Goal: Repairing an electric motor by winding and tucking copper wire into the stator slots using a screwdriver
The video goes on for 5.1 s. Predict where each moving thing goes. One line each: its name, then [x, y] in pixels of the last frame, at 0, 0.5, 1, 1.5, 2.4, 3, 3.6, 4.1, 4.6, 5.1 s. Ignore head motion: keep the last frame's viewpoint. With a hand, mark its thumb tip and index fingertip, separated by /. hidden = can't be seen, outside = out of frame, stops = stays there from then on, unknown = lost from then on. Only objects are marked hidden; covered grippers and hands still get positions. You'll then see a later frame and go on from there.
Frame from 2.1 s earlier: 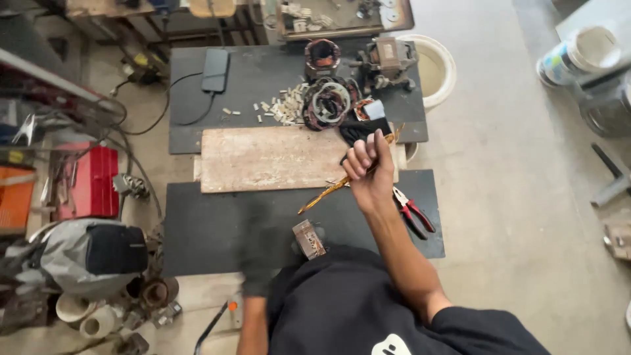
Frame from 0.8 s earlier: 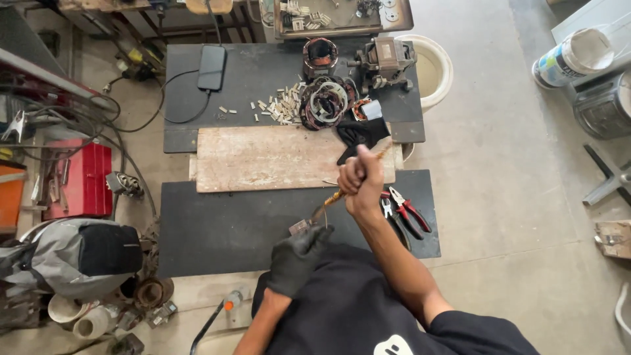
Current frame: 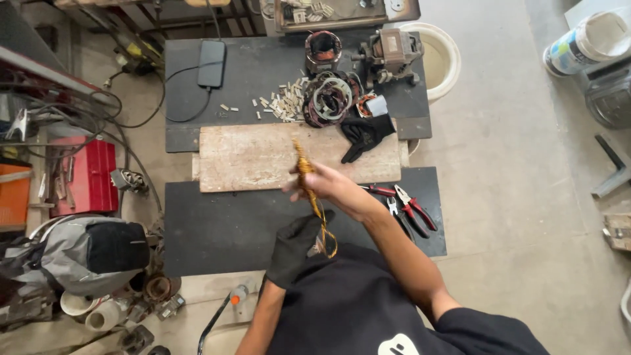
coiled copper wire bundle: [307, 176] [309, 179] [297, 237] [310, 254] [318, 197] [365, 150] [336, 183] [338, 183] [327, 200] [336, 184]
left hand: [329, 222]/[328, 210] [307, 215]/[311, 212] [292, 218]/[290, 202] [289, 211]/[294, 207] [288, 203]/[291, 194] [265, 244]/[274, 233] [250, 189]/[250, 174] [246, 194]/[244, 183] [266, 194]/[264, 183] [244, 196]/[243, 190]
right hand: [312, 171]/[289, 176] [317, 195]/[306, 189] [324, 232]/[327, 224] [330, 236]/[344, 243] [327, 206]/[318, 189] [370, 152]/[366, 141] [342, 191]/[336, 169] [344, 191]/[339, 169] [329, 207]/[322, 187] [339, 197]/[337, 173]

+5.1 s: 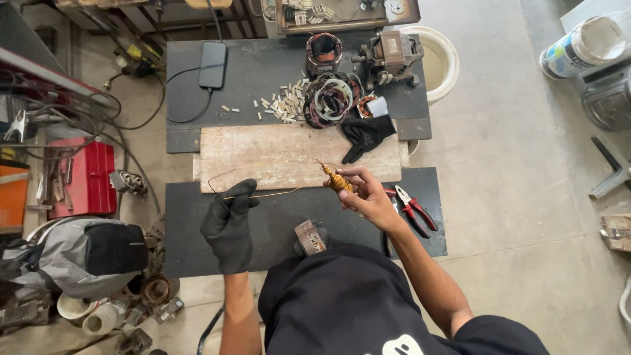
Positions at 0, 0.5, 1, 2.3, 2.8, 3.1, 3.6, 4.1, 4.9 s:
coiled copper wire bundle: [338, 182] [333, 189] [331, 192] [330, 195] [330, 194] [327, 197] [314, 207] [314, 217] [342, 160]
left hand: [247, 193]/[246, 187] [236, 192]/[236, 187] [236, 191]/[234, 187] [234, 191]/[234, 185] [229, 192]/[228, 186] [240, 190]/[240, 184] [285, 188]/[282, 174] [274, 193]/[297, 182] [312, 206]/[308, 201]
right hand: [341, 195]/[339, 171] [335, 201]/[331, 177] [332, 205]/[331, 183] [331, 207]/[328, 182] [330, 207]/[328, 182] [328, 211]/[325, 186] [318, 213]/[307, 199] [318, 209]/[303, 211] [344, 168]/[337, 158]

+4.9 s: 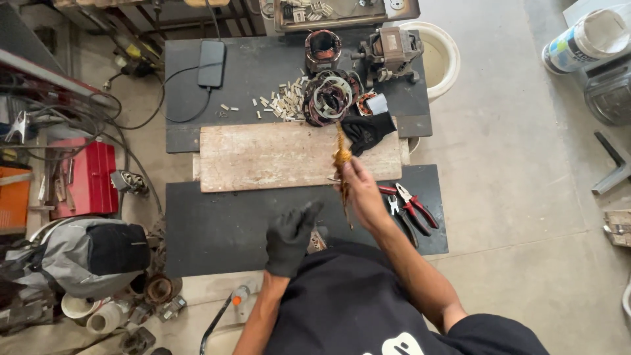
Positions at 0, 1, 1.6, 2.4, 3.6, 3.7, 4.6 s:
coiled copper wire bundle: [342, 160] [397, 125] [430, 143] [422, 157] [399, 201] [399, 199] [354, 191]
left hand: [312, 206]/[308, 201] [291, 246]/[294, 238] [288, 229]/[288, 226] [318, 218]/[321, 201] [330, 222]/[332, 208] [335, 225]/[332, 207] [231, 182]/[221, 171]
right hand: [344, 167]/[337, 158] [412, 131]/[398, 116] [455, 142]/[422, 130] [454, 165]/[423, 146] [435, 192]/[389, 212] [435, 193]/[389, 211] [337, 202]/[337, 183]

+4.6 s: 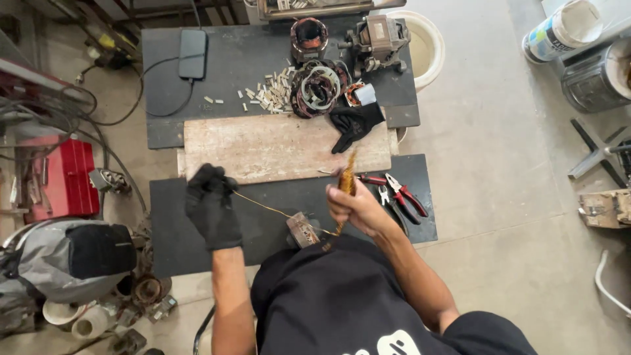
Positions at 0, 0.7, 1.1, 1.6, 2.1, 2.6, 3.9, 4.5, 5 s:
coiled copper wire bundle: [347, 182] [316, 203] [317, 202] [315, 196] [318, 192] [322, 191] [309, 213] [315, 218] [327, 213]
left hand: [220, 177]/[209, 166] [282, 152]/[279, 136] [297, 185]/[290, 174] [290, 193]/[289, 188] [298, 182]/[298, 184] [294, 185]/[293, 178] [292, 194]/[301, 187] [264, 190]/[272, 193] [292, 215]/[284, 225]
right hand: [330, 195]/[330, 175] [304, 216]/[302, 207] [305, 213]/[308, 199] [319, 203]/[311, 188] [321, 200]/[316, 182] [316, 203]/[321, 178] [317, 222]/[305, 205] [323, 222]/[305, 213] [317, 216]/[317, 198]

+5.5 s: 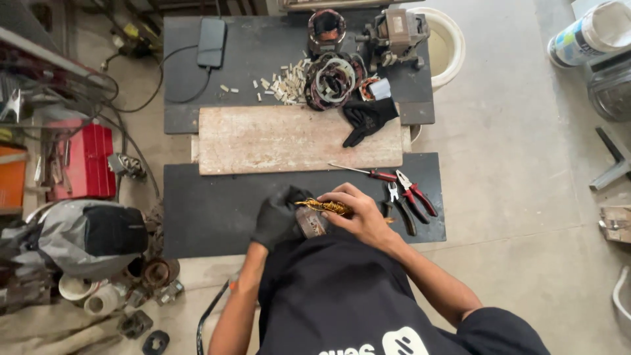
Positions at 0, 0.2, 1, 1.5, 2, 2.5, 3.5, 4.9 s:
coiled copper wire bundle: [331, 207] [333, 206] [332, 195] [329, 196] [326, 198] [330, 190] [330, 184] [323, 193]
left hand: [302, 193]/[302, 192] [301, 200]/[301, 183] [302, 191]/[304, 195] [297, 196]/[290, 163] [297, 190]/[296, 179] [307, 203]/[307, 197] [296, 186]/[299, 188] [294, 198]/[295, 198]
right hand: [323, 215]/[320, 200] [327, 214]/[322, 200] [320, 199]/[319, 185] [320, 197]/[318, 182] [320, 202]/[316, 188] [323, 198]/[318, 196] [317, 191]/[314, 187] [322, 201]/[315, 169]

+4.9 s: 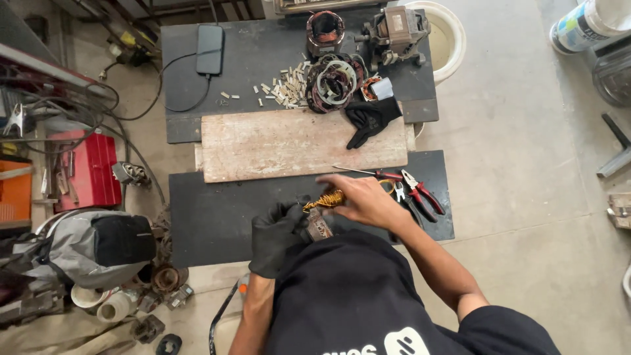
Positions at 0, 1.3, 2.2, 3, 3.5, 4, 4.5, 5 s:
coiled copper wire bundle: [330, 200] [321, 201] [289, 208] [272, 192] [269, 182] [304, 189] [365, 184] [362, 185]
left hand: [301, 206]/[302, 206] [296, 198]/[294, 192] [265, 177]/[286, 182] [237, 175]/[274, 160] [241, 177]/[286, 165] [306, 204]/[316, 204] [361, 216]/[351, 201] [356, 221]/[343, 217]
right hand: [330, 209]/[321, 177] [319, 212]/[315, 192] [302, 229]/[311, 210] [310, 214]/[311, 214] [313, 227]/[311, 227] [340, 209]/[325, 191] [353, 161]/[370, 182] [349, 156]/[364, 179]

